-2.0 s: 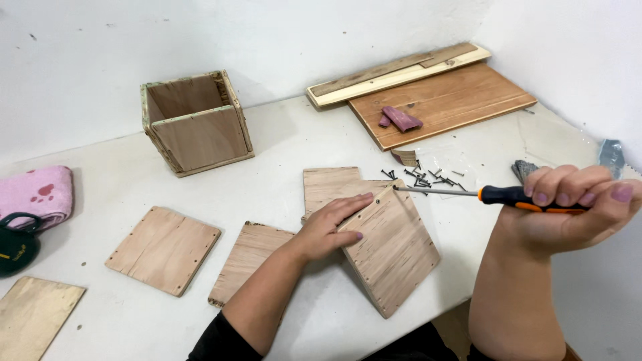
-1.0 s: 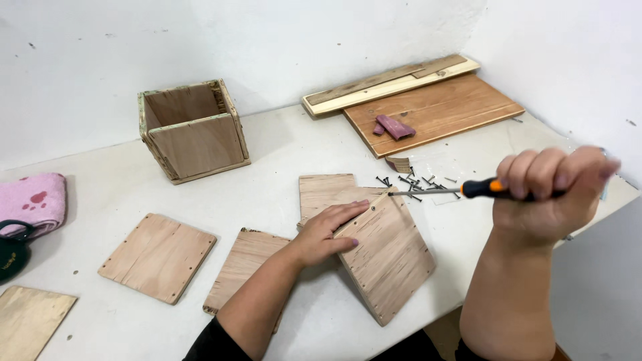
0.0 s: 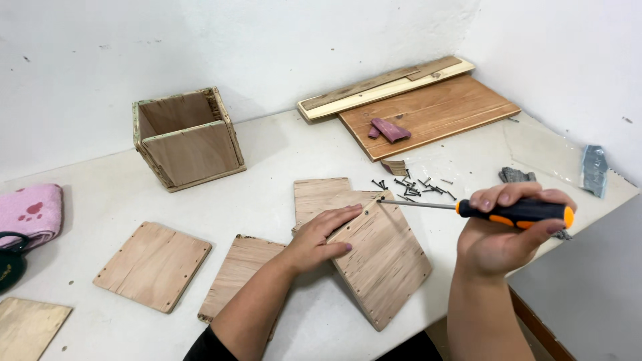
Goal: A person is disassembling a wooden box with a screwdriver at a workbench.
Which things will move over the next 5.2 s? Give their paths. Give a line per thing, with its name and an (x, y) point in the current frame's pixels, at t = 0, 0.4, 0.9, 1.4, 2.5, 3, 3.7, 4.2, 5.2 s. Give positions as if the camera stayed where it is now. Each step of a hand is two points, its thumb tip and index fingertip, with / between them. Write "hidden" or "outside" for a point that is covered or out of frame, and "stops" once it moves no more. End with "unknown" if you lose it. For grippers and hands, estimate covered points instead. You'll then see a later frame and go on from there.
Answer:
black and orange screwdriver: (475, 209) (489, 216) (465, 214) (464, 218) (455, 210) (452, 201) (440, 190) (440, 184) (444, 178)
right hand: (559, 226)/(539, 204) (588, 249)/(566, 205) (549, 229)/(523, 198) (551, 237)/(525, 203) (520, 200)/(505, 194) (553, 160)/(540, 172) (560, 207)/(522, 222) (534, 146)/(493, 172) (512, 137)/(495, 149)

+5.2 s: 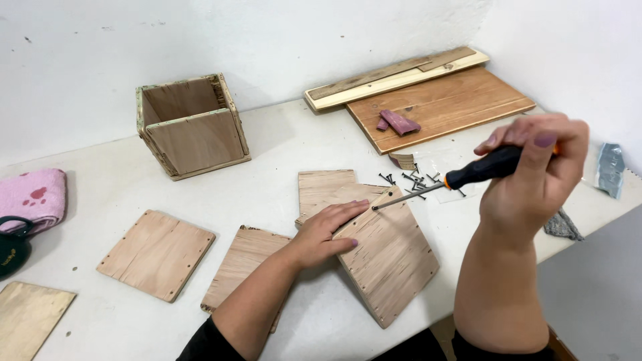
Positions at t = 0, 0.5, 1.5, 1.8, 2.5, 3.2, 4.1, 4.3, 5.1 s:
black and orange screwdriver: (464, 175) (461, 207) (459, 226) (460, 196) (455, 236) (450, 244) (464, 219) (470, 200) (464, 219)
right hand: (544, 134)/(521, 147) (595, 210)/(549, 209) (611, 216)/(557, 241) (576, 181)/(543, 211) (571, 304)/(543, 288) (587, 254)/(543, 264) (608, 191)/(561, 219) (620, 248)/(562, 247) (614, 250)/(551, 245)

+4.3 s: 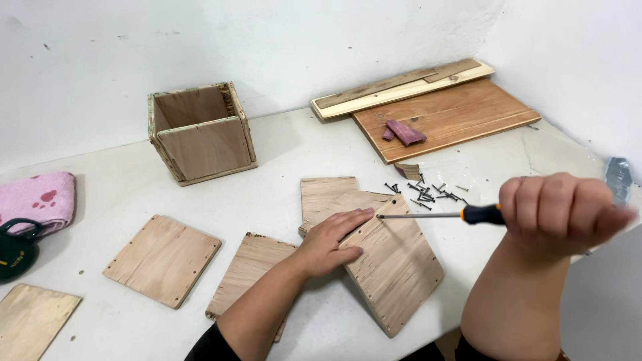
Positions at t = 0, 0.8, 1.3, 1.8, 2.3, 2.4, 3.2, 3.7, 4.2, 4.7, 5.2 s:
black and orange screwdriver: (480, 215) (474, 234) (474, 228) (463, 235) (450, 236) (455, 245) (471, 224) (485, 219) (481, 215) (483, 211) (474, 184)
left hand: (359, 250)/(373, 214) (360, 251)/(373, 215) (360, 250)/(373, 214) (360, 251)/(373, 213) (359, 251)/(373, 214) (360, 251)/(373, 214) (361, 250)/(374, 213) (361, 250)/(374, 213) (390, 239)/(400, 197) (536, 229)/(564, 201) (519, 202)/(519, 128)
right hand: (632, 267)/(573, 264) (627, 269)/(561, 261) (631, 251)/(564, 244) (584, 228)/(555, 247) (579, 249)/(547, 246) (610, 336)/(542, 291) (571, 183)/(571, 194) (610, 246)/(569, 212) (587, 239)/(550, 200) (545, 214)/(515, 182) (504, 185)/(479, 147)

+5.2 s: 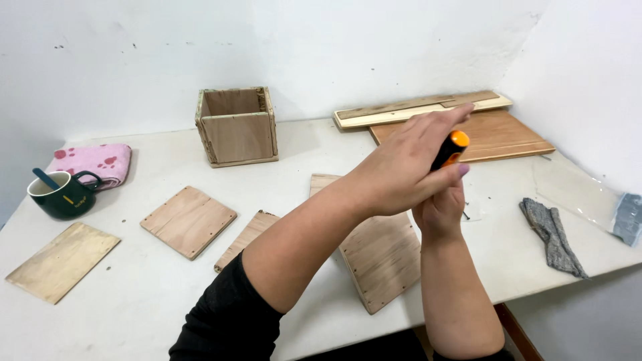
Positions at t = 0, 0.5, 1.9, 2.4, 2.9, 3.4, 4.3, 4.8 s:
black and orange screwdriver: (441, 160) (413, 194) (469, 190) (458, 194) (453, 198) (453, 198) (446, 178) (470, 178)
left hand: (465, 166)/(472, 111) (373, 207)/(376, 206) (371, 198)/(366, 201) (375, 212)/(365, 197) (374, 211)/(364, 198) (374, 212)/(364, 198) (433, 161)/(437, 116) (491, 185)/(502, 169)
right hand: (469, 165)/(455, 137) (409, 198)/(418, 187) (544, 195)/(495, 176) (532, 202)/(479, 184) (530, 213)/(476, 191) (524, 213)/(474, 190) (522, 167)/(472, 158) (483, 168)/(452, 145)

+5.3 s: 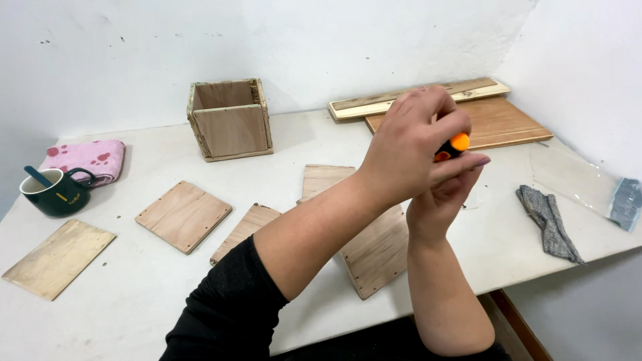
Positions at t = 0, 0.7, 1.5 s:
black and orange screwdriver: (444, 151) (441, 138) (455, 142)
left hand: (487, 155)/(462, 136) (464, 148)/(467, 107) (479, 152)/(498, 120)
right hand: (437, 173)/(429, 142) (427, 155)/(429, 127) (441, 155)/(451, 125)

